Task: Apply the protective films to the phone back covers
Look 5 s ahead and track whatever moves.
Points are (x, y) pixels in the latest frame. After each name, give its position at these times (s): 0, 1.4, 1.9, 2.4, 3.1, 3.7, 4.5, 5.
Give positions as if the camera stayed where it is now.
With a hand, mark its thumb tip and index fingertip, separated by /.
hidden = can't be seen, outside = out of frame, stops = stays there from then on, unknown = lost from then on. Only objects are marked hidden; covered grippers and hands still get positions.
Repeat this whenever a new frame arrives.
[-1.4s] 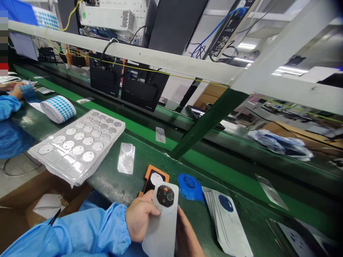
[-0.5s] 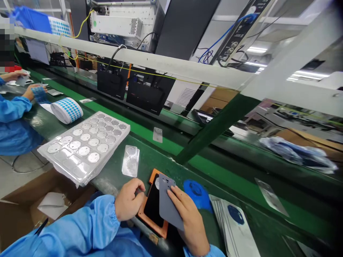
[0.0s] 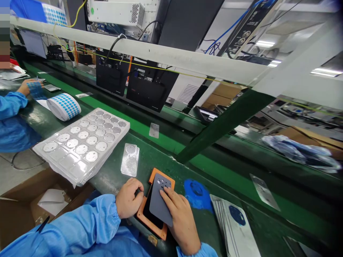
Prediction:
silver phone back cover: (161, 200) (156, 206) (158, 197) (149, 179) (132, 161) (131, 160) (133, 162) (133, 162)
round white protective film: (50, 146) (50, 146) (50, 146) (50, 146) (49, 147) (49, 137) (161, 183) (163, 184)
left hand: (139, 192)/(143, 192) (158, 189)/(157, 190) (157, 205)/(157, 203) (152, 185)/(153, 178) (49, 145)/(49, 143) (54, 143)/(51, 141) (146, 182)/(147, 180) (158, 191)/(165, 186)
right hand: (169, 205)/(160, 189) (154, 164)/(154, 158) (163, 181)/(167, 178) (142, 204)/(148, 183) (126, 174)/(130, 167) (129, 174)/(130, 167) (163, 193)/(158, 186) (181, 201)/(177, 191)

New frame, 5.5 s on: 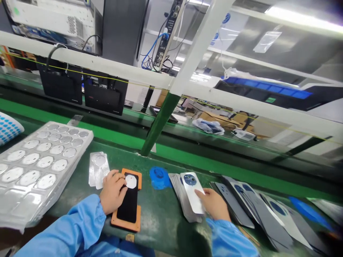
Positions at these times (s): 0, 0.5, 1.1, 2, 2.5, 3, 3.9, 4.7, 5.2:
silver phone back cover: (193, 192) (128, 213) (124, 223) (128, 225) (123, 221) (142, 214) (129, 194) (127, 201) (127, 198)
round blue peel-off film: (190, 179) (134, 190) (133, 199) (141, 196) (156, 176) hidden hidden hidden hidden
left hand: (124, 187)/(127, 185) (133, 206)/(135, 193) (127, 215)/(134, 200) (128, 216)/(132, 200) (123, 209)/(127, 192) (140, 213)/(142, 196) (111, 196)/(115, 191) (127, 186)/(126, 182) (127, 196)/(125, 187)
right hand: (197, 188)/(200, 193) (138, 208)/(143, 193) (134, 208)/(130, 208) (153, 191)/(152, 194) (158, 193)/(154, 183) unknown

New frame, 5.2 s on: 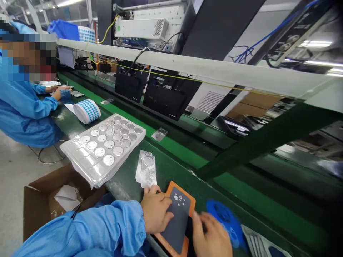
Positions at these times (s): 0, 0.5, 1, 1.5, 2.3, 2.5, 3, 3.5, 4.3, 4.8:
silver phone back cover: (176, 218) (160, 175) (148, 171) stops
silver phone back cover: outside outside outside outside outside outside outside outside (173, 236) (170, 241)
round white protective film: (109, 160) (109, 160) (109, 160) (114, 159) (178, 197) (176, 195) (179, 200) stops
round blue peel-off film: outside outside outside outside outside outside outside outside (184, 215) (183, 219)
left hand: (176, 216)/(174, 203) (159, 180)/(159, 172) (101, 152)/(101, 148) (117, 157)/(114, 156) (160, 199)/(162, 199) (160, 199)/(163, 199) (170, 203)/(177, 199) (174, 208)/(182, 206) (170, 226)/(177, 214) (169, 229)/(179, 219)
right hand: (188, 212)/(189, 211) (155, 196)/(153, 178) (141, 181)/(145, 172) (144, 185)/(145, 173) (184, 208)/(181, 192) (178, 210)/(174, 196) (178, 213)/(173, 200) outside (183, 230)/(184, 220) (183, 231)/(179, 225)

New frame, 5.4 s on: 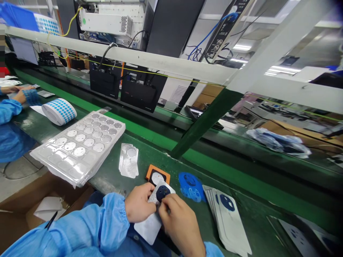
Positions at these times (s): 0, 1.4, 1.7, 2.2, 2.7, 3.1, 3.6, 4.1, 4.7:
silver phone back cover: (154, 212) (168, 202) (158, 190) (158, 191) (156, 191) (155, 194) (155, 199) (156, 182) (129, 162)
left hand: (154, 205)/(160, 195) (148, 187)/(150, 186) (142, 185)/(145, 183) (143, 184)/(146, 184) (150, 181)/(156, 178) (153, 184)/(154, 183) (153, 195)/(152, 190) (156, 189)/(159, 191) (80, 152)/(80, 149)
right hand: (167, 201)/(165, 207) (169, 203)/(164, 188) (167, 191)/(160, 182) (165, 193)/(157, 185) (170, 197)/(157, 186) (159, 161)/(155, 157) (155, 162)/(155, 157) (147, 210)/(154, 189) (126, 175)/(126, 168)

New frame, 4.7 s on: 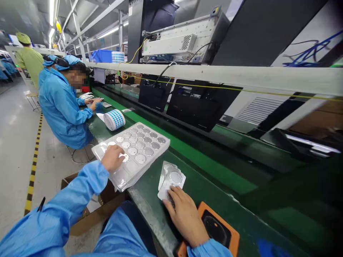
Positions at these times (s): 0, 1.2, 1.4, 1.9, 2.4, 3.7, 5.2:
round white protective film: (124, 157) (226, 238) (216, 231) (213, 231) (219, 233) hidden (215, 230)
round blue peel-off film: outside outside outside outside outside (214, 243) hidden
left hand: (124, 159)/(125, 156) (195, 223)/(196, 221) (188, 220)/(191, 222) (209, 241)/(220, 238) (208, 235)/(212, 237) (200, 255)/(210, 244) outside
right hand: (165, 202)/(166, 193) (227, 248)/(225, 230) (218, 242)/(214, 226) (231, 254)/(222, 234) outside outside/(208, 248) unknown

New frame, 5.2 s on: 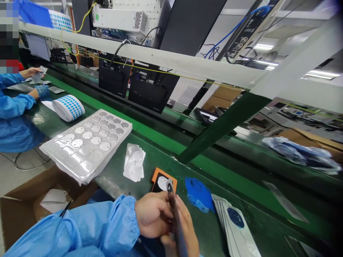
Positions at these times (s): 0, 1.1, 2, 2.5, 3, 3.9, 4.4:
silver phone back cover: (176, 218) (163, 196) (162, 194) (161, 203) (163, 194) (134, 164) (136, 165)
left hand: (172, 218)/(177, 202) (145, 188)/(148, 185) (160, 189)/(164, 184) (158, 199)/(157, 196) (163, 211)/(162, 196) (78, 146)/(77, 140) (78, 146)/(77, 139)

